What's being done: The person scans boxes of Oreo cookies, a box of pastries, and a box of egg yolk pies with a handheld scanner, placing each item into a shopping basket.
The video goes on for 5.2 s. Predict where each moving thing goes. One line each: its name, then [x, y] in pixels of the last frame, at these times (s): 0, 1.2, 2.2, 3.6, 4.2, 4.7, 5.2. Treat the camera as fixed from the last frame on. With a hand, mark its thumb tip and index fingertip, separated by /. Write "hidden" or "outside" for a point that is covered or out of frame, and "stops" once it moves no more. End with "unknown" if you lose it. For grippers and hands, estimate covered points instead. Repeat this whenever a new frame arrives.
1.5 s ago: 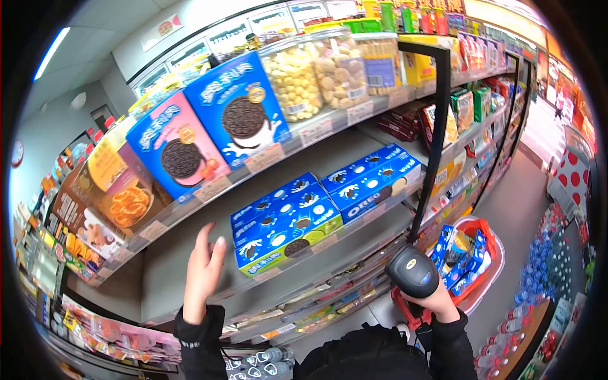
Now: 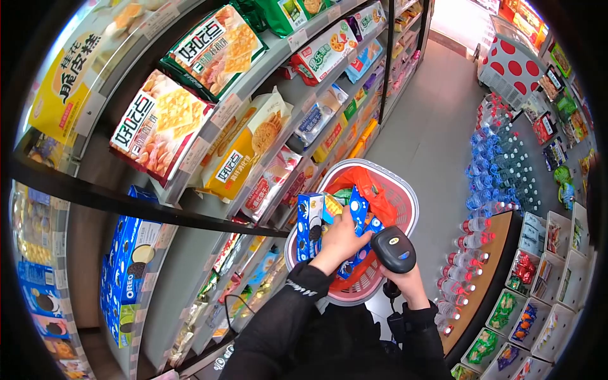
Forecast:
black handheld barcode scanner: [393, 250] [346, 271] [315, 309] outside outside [219, 361] [369, 286]
blue and white Oreo box: [357, 217] [297, 275] [272, 324] [112, 327] [111, 333] stops
left hand: [368, 230]/[347, 204] [271, 291]/[286, 271] [243, 351]/[251, 318] [112, 353]/[99, 339] [107, 356]/[92, 344] [170, 366]/[167, 358] [286, 299]/[289, 287]
right hand: [381, 268]/[389, 248] [349, 291]/[345, 266] [310, 332]/[309, 295] outside/[130, 377] outside/[173, 375] [228, 377]/[216, 357] [356, 306]/[362, 286]

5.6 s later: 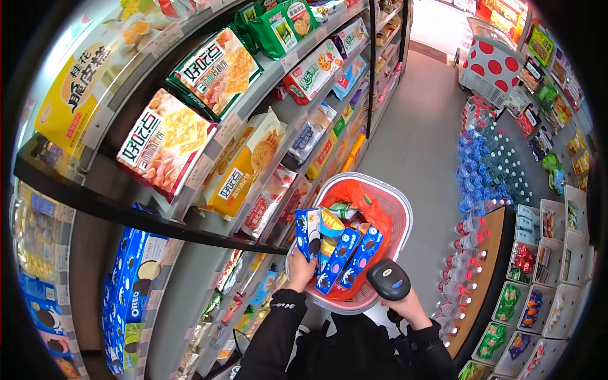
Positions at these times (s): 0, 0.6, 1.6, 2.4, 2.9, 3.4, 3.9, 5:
black handheld barcode scanner: [389, 280] [384, 282] [275, 340] outside outside outside outside [194, 379]
blue and white Oreo box: [308, 236] [291, 265] [250, 343] outside [122, 376] [125, 371] stops
left hand: [314, 259]/[301, 247] [287, 272]/[291, 264] [233, 355]/[243, 334] outside outside/[110, 378] outside/[103, 367] outside/[107, 363] outside
right hand: [378, 299]/[384, 279] [377, 304]/[378, 276] [288, 360]/[271, 333] outside outside outside outside outside/[186, 374]

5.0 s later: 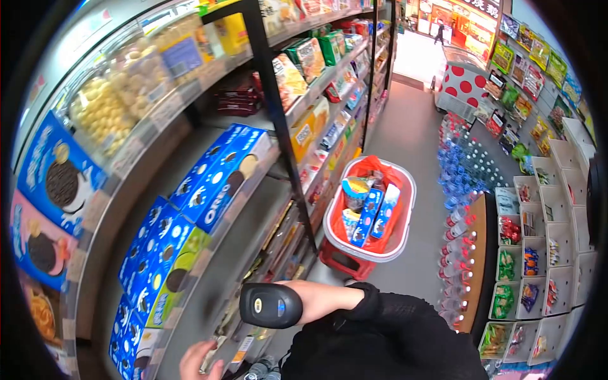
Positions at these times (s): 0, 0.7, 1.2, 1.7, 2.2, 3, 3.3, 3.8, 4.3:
black handheld barcode scanner: [271, 305] [405, 201] [432, 208] [418, 198] [401, 222] [397, 234] [399, 202] [387, 205] [297, 322]
blue and pink Oreo box: [367, 217] [367, 217] [370, 208] [360, 204] [340, 224] [347, 216] [353, 222] [345, 267] outside
left hand: [219, 363]/[213, 346] [363, 237]/[354, 225] [370, 224]/[359, 210] [362, 212]/[345, 198] [331, 226]/[336, 223] [343, 214]/[338, 212] [357, 229]/[344, 216] [349, 277]/[334, 246] outside/[200, 377]
right hand: [285, 325]/[260, 299] [405, 215]/[400, 200] [431, 222]/[428, 212] [419, 213]/[413, 197] [411, 228]/[394, 215] [411, 240]/[391, 230] [401, 222]/[392, 205] [367, 233]/[359, 216] [274, 321]/[248, 297]

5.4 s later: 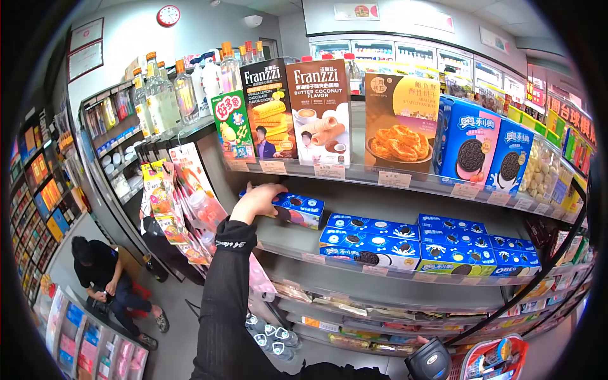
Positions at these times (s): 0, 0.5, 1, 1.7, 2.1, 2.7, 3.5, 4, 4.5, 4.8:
black handheld barcode scanner: hidden [434, 364] [459, 361] hidden hidden hidden outside outside [505, 361] [469, 358]
blue and pink Oreo box: [287, 206] [296, 218] hidden hidden hidden hidden hidden hidden [293, 212] [293, 212]
blue and pink Oreo box: [494, 379] [494, 379] [494, 379] [494, 379] [499, 378] [493, 373] [499, 353] [491, 351] [457, 354] [410, 327]
left hand: [274, 215]/[285, 191] [280, 226]/[292, 200] [395, 279]/[407, 266] [496, 374]/[496, 369] outside/[506, 371] [499, 374]/[504, 356] [510, 338]/[509, 345] [504, 337]/[502, 345] [466, 356]/[471, 338] [409, 344]/[434, 313]

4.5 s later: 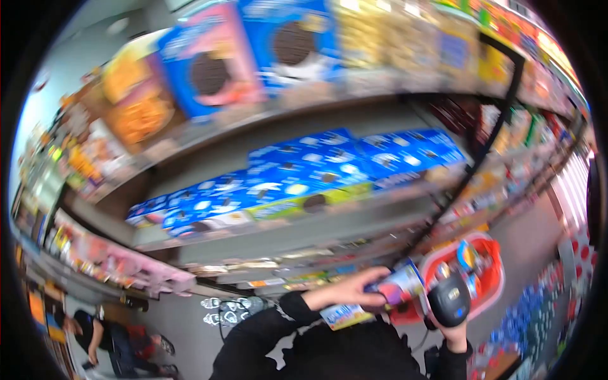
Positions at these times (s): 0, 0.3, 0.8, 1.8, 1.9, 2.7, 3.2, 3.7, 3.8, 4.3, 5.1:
black handheld barcode scanner: [448, 300] [349, 325] [211, 321] [241, 307] [245, 306] [249, 303] [308, 303] [463, 304] [476, 303] [490, 297] [456, 303]
blue and pink Oreo box: [375, 295] [266, 290] [129, 243] [141, 229] [141, 228] [145, 228] hidden hidden hidden hidden hidden
left hand: [382, 301]/[388, 272] [270, 309]/[279, 271] [134, 258]/[124, 229] [145, 239]/[140, 211] [146, 239]/[138, 205] [159, 244]/[148, 202] [232, 284]/[238, 270] [386, 290]/[391, 278] [410, 292]/[413, 282] [451, 293]/[452, 285] [403, 286]/[407, 279]
right hand: [427, 315]/[439, 291] [308, 330]/[311, 288] [206, 335]/[198, 292] [233, 326]/[236, 284] [236, 326]/[238, 283] [243, 323]/[242, 281] [302, 322]/[304, 289] [453, 321]/[466, 293] [467, 320]/[479, 294] [482, 306]/[489, 293] [445, 316]/[456, 298]

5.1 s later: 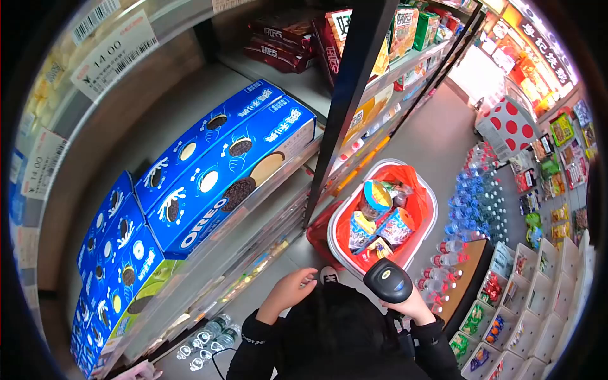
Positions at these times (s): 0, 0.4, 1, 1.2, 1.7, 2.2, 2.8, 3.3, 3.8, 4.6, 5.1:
black handheld barcode scanner: [388, 281] [412, 285] [456, 256] [466, 248] [473, 244] [478, 240] [466, 240] [457, 261] [440, 291] [480, 250] [466, 238]
blue striped snack pouch: [376, 197] [376, 197] [376, 197] [376, 197] [377, 196] [386, 213] [435, 239] [418, 272] [395, 301] [438, 243] [423, 231]
left hand: [315, 284]/[315, 271] [304, 284]/[305, 274] [373, 252]/[369, 246] [383, 240]/[380, 236] [394, 204]/[373, 191] [392, 223]/[378, 215] [444, 249]/[430, 237] [411, 291]/[403, 263] [400, 342]/[391, 282] [440, 253]/[424, 225] [419, 234]/[417, 222]
right hand: [381, 302]/[385, 273] [399, 307]/[406, 292] [449, 276]/[452, 255] [461, 265]/[462, 245] [470, 258]/[469, 239] [476, 256]/[474, 235] [464, 257]/[461, 231] [448, 285]/[452, 251] [422, 315]/[430, 278] [475, 270]/[467, 251] [458, 259]/[451, 240]

